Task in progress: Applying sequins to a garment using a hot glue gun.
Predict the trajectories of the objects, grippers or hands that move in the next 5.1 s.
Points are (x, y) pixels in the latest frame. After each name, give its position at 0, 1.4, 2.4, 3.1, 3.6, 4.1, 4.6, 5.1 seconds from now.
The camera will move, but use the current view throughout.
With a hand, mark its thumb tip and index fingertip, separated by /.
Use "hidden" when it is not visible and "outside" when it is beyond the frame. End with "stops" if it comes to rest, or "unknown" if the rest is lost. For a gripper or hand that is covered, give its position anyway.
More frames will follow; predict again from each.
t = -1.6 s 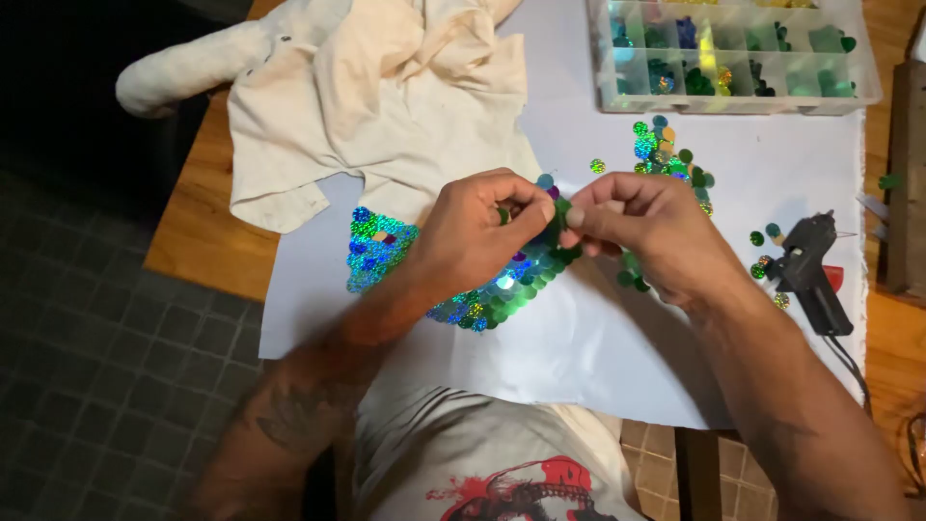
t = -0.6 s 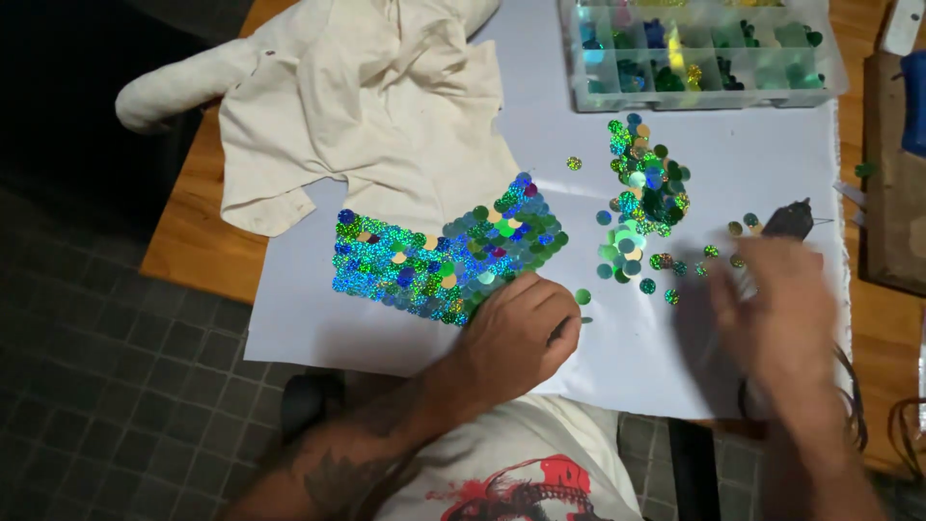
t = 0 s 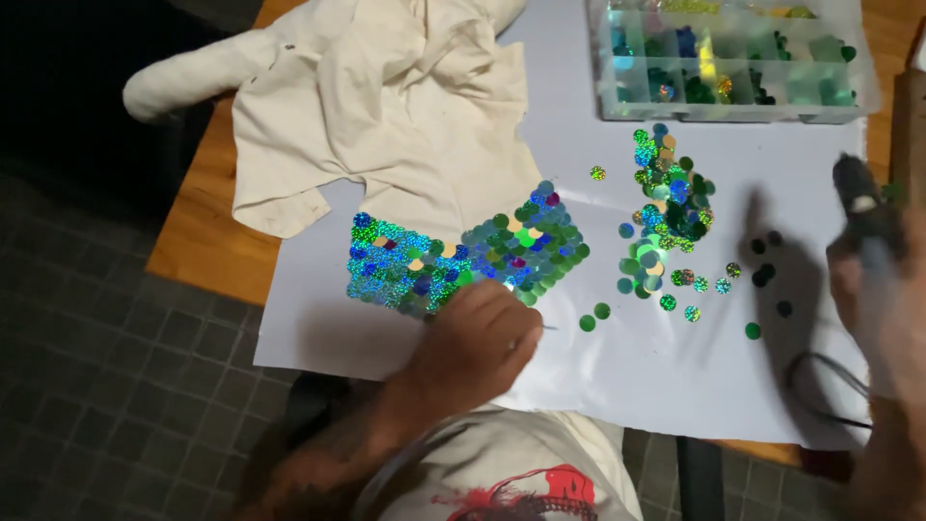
black hot glue gun: (868, 214) (557, 206) (557, 185) (573, 173) (581, 172) (597, 192) (757, 251) (767, 268)
left hand: (534, 324)/(527, 335) (481, 303)/(479, 315) (485, 305)/(485, 305) (482, 305)/(481, 307) (482, 305)/(482, 305) (476, 305)/(478, 305) (480, 268)/(482, 283) (514, 218)/(514, 235)
right hand: (844, 250)/(883, 214) (550, 202)/(607, 240) (549, 183)/(577, 236) (564, 178)/(598, 229) (575, 183)/(608, 231) (598, 221)/(615, 190) (786, 315)/(804, 229) (589, 240)/(591, 242)

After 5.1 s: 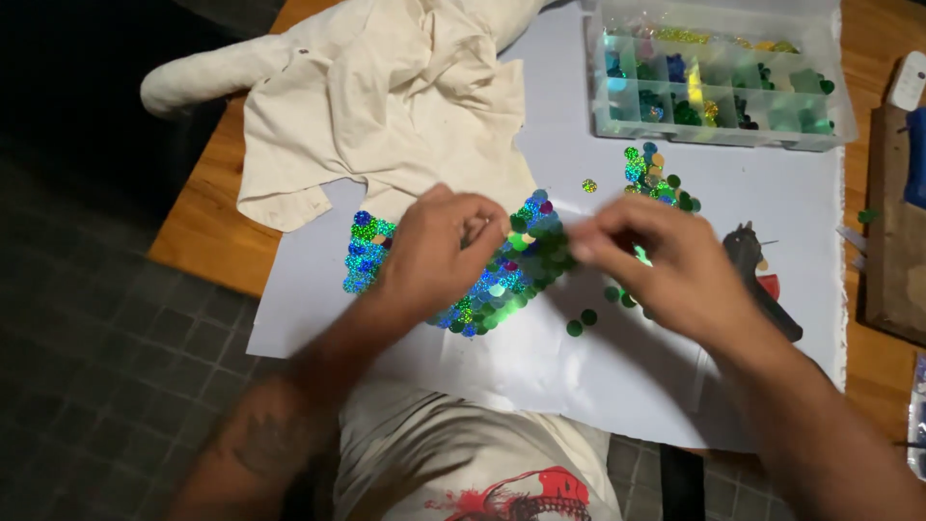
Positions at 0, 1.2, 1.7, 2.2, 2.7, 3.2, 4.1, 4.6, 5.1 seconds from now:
blue-grey sequin: hidden hidden hidden hidden hidden hidden (602, 255) (575, 250) (536, 204)
left hand: (503, 221)/(503, 238) (459, 224)/(486, 227) (463, 229)/(507, 220) (451, 235)/(501, 223) (460, 193)/(452, 190) (480, 230)/(478, 235) (582, 263)/(582, 275) (542, 265)/(548, 271) (495, 287)/(497, 282)
right hand: (573, 245)/(575, 248) (505, 224)/(515, 228) (542, 199)/(559, 194) (735, 205)/(725, 233) (705, 240)/(697, 227) (660, 211)/(662, 192) (621, 240)/(613, 249) (590, 249)/(588, 249) (538, 220)/(548, 225)

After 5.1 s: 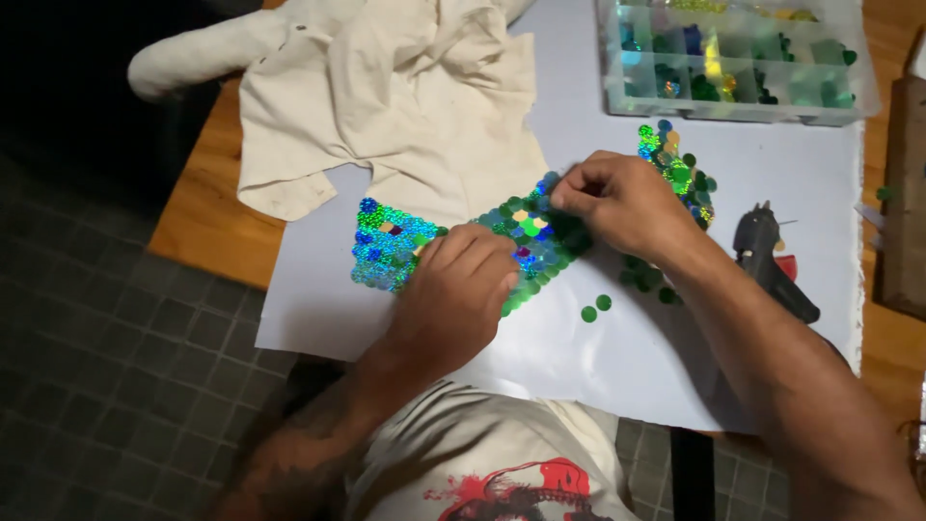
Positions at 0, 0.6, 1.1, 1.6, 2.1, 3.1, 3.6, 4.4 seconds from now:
blue-grey sequin: (551, 184) (525, 198) hidden hidden hidden hidden hidden hidden
glittery green-gold sequin: hidden hidden hidden hidden (667, 169) (651, 227) (529, 190) (528, 190)
left hand: (513, 271)/(514, 265) (485, 264)/(485, 270) (467, 268)/(469, 281) (473, 273)/(475, 283) (495, 274)/(492, 285) (500, 288)/(500, 293) (496, 297)/(497, 296) (494, 296)/(497, 293)
right hand: (553, 200)/(564, 205) (534, 194)/(548, 194) (628, 149)/(637, 139) (663, 170)/(656, 156) (676, 176)/(673, 165) (652, 242)/(659, 242) (534, 187)/(538, 191) (531, 188)/(546, 184)

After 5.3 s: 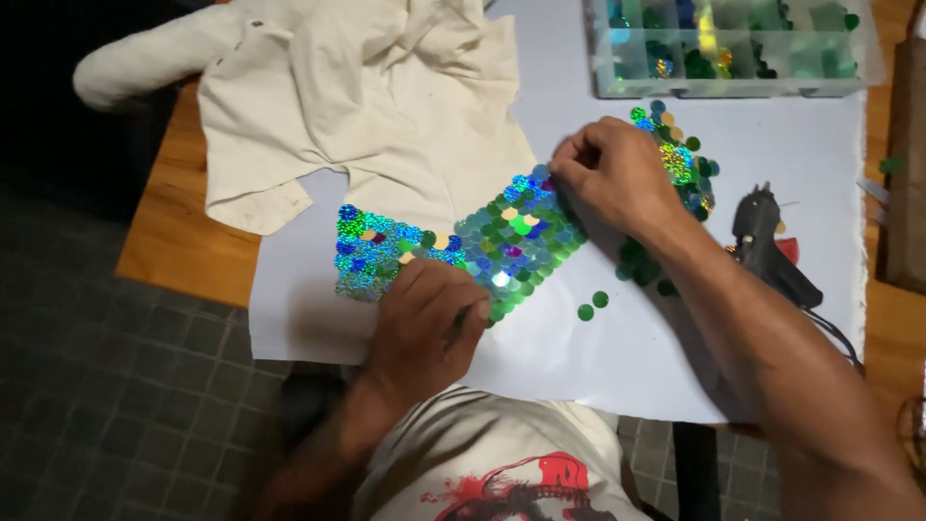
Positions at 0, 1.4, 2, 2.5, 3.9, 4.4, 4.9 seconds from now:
black hot glue gun: (758, 236) (758, 236) (758, 236) (758, 236) (766, 208) (596, 159) (586, 144)
left hand: (487, 303)/(486, 301) (524, 302)/(511, 303) (507, 245)/(505, 239) (494, 237)/(505, 229) (439, 285)/(454, 287) (440, 288)/(450, 288) (448, 288)/(452, 283)
right hand: (547, 167)/(564, 168) (536, 188)/(530, 192) (558, 207)/(517, 188) (556, 198)/(511, 185) (777, 253)/(796, 208) (586, 170)/(630, 213) (568, 156)/(616, 208)

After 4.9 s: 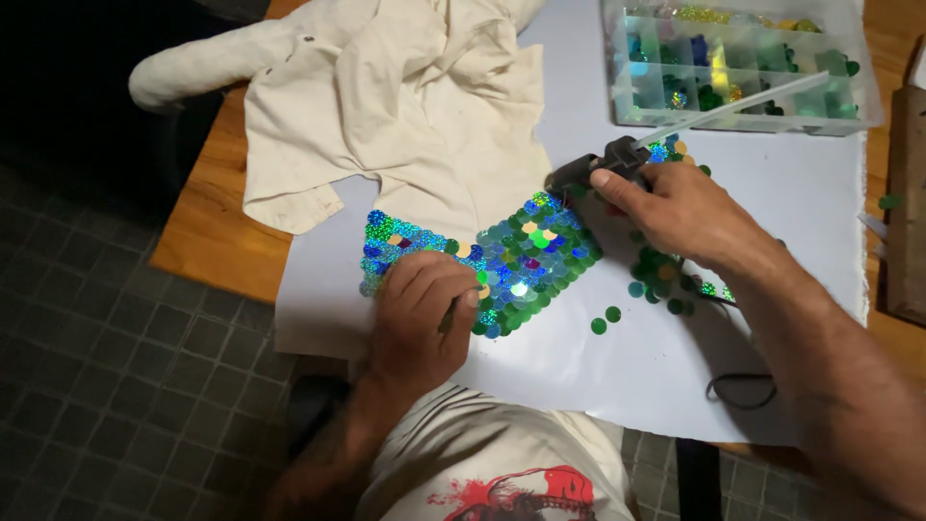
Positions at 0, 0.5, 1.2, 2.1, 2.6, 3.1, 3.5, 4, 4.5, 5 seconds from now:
black hot glue gun: (613, 164) (614, 163) (801, 239) (811, 250) stops
peach-gold sequin: hidden hidden hidden (663, 264) (659, 237) (547, 190) (545, 187) (547, 189) stops
left hand: (475, 292)/(478, 288) (475, 294)/(478, 288) (469, 283)/(479, 286) (478, 284)/(489, 289) (477, 289)/(484, 288) (478, 290)/(481, 284) (476, 287)/(479, 281) (477, 288)/(482, 283) (506, 265)/(517, 270) (523, 250)/(532, 232)
right hand: (592, 175)/(634, 227) (603, 177)/(632, 223) (811, 277)/(837, 236) (665, 277)/(663, 264) (671, 234)/(663, 241) (544, 182)/(550, 184) (543, 191)/(555, 181) (547, 184)/(555, 179) (538, 275)/(538, 253) (620, 186)/(619, 186)

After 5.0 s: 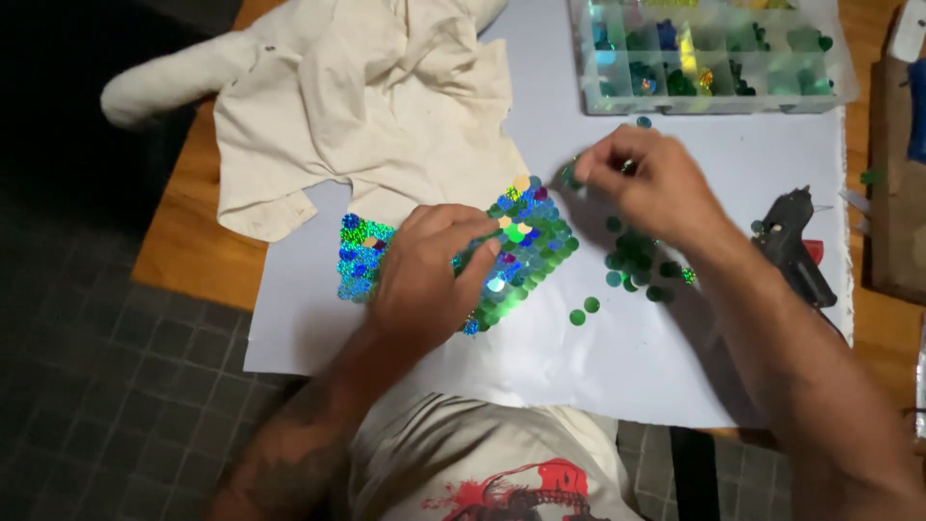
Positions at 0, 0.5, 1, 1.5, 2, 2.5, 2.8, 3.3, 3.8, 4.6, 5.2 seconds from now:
black hot glue gun: (786, 237) (783, 226) (807, 185) (600, 167) (586, 157) (590, 145) (599, 154) (593, 148) (586, 160) (777, 248) (782, 265)
teal sequin: hidden hidden hidden hidden hidden hidden hidden hidden hidden (477, 240) (512, 226)
left hand: (490, 243)/(499, 225) (517, 279)/(521, 282) (469, 285)/(470, 298) (455, 283)/(459, 292) (455, 288)/(457, 290) (454, 284)/(459, 276) (456, 282)/(459, 274) (454, 283)/(457, 276) (452, 282)/(458, 277) (471, 240)/(487, 242) (494, 221)/(506, 217)
right hand: (586, 175)/(586, 175) (784, 240)/(793, 223) (791, 218)/(827, 183) (583, 176)/(633, 217) (574, 157)/(616, 205) (569, 159)/(631, 202) (577, 166)/(641, 215) (568, 153)/(631, 219) (581, 174)/(625, 213) (772, 285)/(817, 224) (518, 224)/(515, 221)

